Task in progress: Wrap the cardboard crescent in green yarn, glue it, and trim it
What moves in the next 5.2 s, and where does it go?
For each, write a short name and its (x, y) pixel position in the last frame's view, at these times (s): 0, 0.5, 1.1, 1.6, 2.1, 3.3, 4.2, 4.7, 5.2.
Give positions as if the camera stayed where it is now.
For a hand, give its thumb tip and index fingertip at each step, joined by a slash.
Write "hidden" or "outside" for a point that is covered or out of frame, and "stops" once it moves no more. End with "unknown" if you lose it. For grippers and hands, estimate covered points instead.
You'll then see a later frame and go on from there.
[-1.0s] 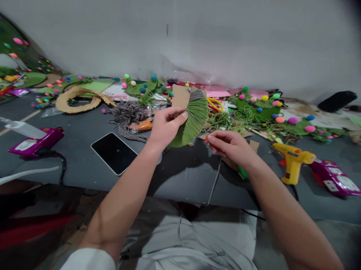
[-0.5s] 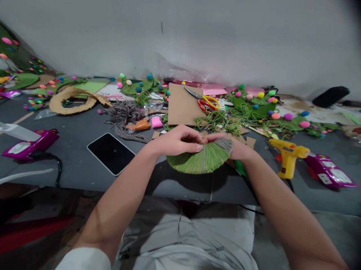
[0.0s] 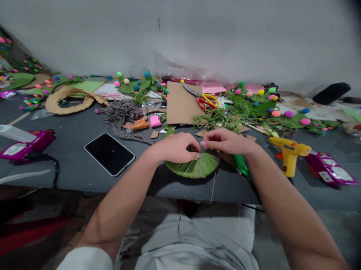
green yarn-wrapped cardboard crescent: (195, 166) (194, 130) (192, 122) (195, 123) (201, 172) (190, 122) (195, 125) (200, 170) (193, 160)
grey yarn strand: (215, 178) (219, 170) (218, 171) (217, 171) (219, 186) (221, 172) (219, 172) (219, 187) (222, 177)
left hand: (199, 157)/(201, 156) (189, 122)/(190, 119) (184, 113)/(184, 109) (189, 114)/(191, 112) (207, 162)/(208, 147) (182, 114)/(183, 109) (190, 116)/(191, 112) (205, 161)/(203, 144) (198, 149)/(197, 149)
right hand: (202, 146)/(207, 151) (202, 137)/(201, 140) (204, 135)/(201, 139) (205, 137)/(204, 143) (208, 152)/(207, 155) (203, 136)/(204, 143) (203, 140)/(203, 146) (204, 154)/(207, 155) (200, 144)/(206, 148)

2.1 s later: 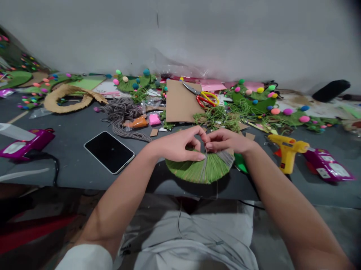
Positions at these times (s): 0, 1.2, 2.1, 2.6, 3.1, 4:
green yarn-wrapped cardboard crescent: (200, 169) (189, 120) (194, 122) (199, 167) (192, 157) (190, 120)
grey yarn strand: (217, 182) (219, 169) (217, 169) (218, 183) (220, 174) (218, 170)
left hand: (205, 159)/(206, 145) (180, 111)/(182, 107) (189, 113)/(190, 109) (204, 158)/(202, 142) (197, 146)/(196, 147) (185, 111)/(186, 107)
right hand: (207, 149)/(206, 152) (202, 133)/(203, 140) (202, 137)/(202, 143) (203, 151)/(206, 153) (199, 142)/(204, 145) (202, 135)/(202, 141)

